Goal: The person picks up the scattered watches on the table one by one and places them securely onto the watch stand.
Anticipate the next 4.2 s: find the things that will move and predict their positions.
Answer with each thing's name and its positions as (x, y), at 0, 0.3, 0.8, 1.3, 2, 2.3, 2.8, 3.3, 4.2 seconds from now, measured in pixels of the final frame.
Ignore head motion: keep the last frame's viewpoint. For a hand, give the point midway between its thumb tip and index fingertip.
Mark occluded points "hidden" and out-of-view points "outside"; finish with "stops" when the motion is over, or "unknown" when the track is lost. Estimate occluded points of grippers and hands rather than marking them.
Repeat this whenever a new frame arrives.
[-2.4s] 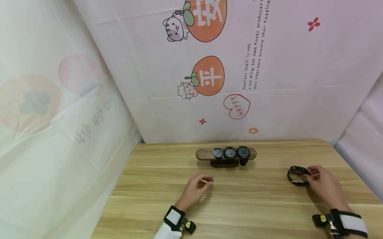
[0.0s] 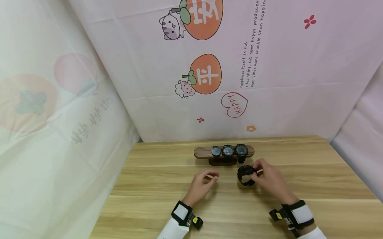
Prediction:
black digital watch: (247, 175) (238, 174) (229, 172) (226, 170) stops
left hand: (222, 175) (227, 173) (230, 168) (229, 168) stops
right hand: (257, 172) (249, 171) (242, 171) (239, 171) (235, 172) (235, 173) (234, 170) stops

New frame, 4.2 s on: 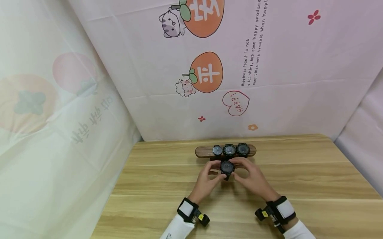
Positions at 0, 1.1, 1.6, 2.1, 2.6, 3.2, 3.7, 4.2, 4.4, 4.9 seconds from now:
black digital watch: (227, 169) (226, 169) (226, 169) (226, 169) (225, 168) (224, 169) (223, 171) (218, 169) (215, 168) (208, 165)
left hand: (228, 168) (229, 169) (230, 169) (230, 168) (228, 168) (229, 169) (227, 170) (221, 169) (219, 167) (212, 164)
right hand: (235, 168) (231, 170) (232, 170) (233, 168) (250, 154) (255, 152) stops

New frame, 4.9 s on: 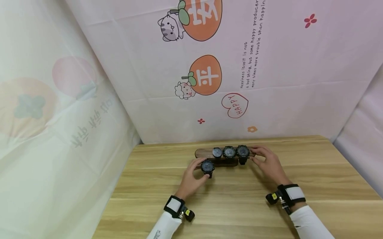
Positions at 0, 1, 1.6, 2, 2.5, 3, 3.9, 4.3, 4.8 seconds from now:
black digital watch: (208, 167) (202, 166) (200, 163) (198, 162) (195, 161) (194, 159) (194, 155) stops
left hand: (211, 166) (205, 164) (204, 162) (202, 161) (199, 160) (198, 158) (198, 154) stops

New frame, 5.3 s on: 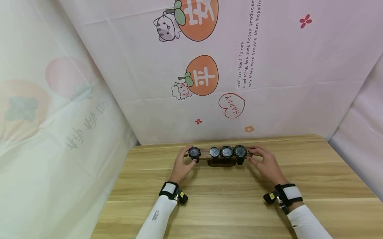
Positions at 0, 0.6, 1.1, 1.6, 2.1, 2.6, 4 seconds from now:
black digital watch: (194, 153) (196, 153) (197, 154) (197, 154) (199, 154) (202, 153) (205, 154)
left hand: (198, 152) (200, 152) (200, 152) (201, 153) (203, 153) (206, 153) (208, 153)

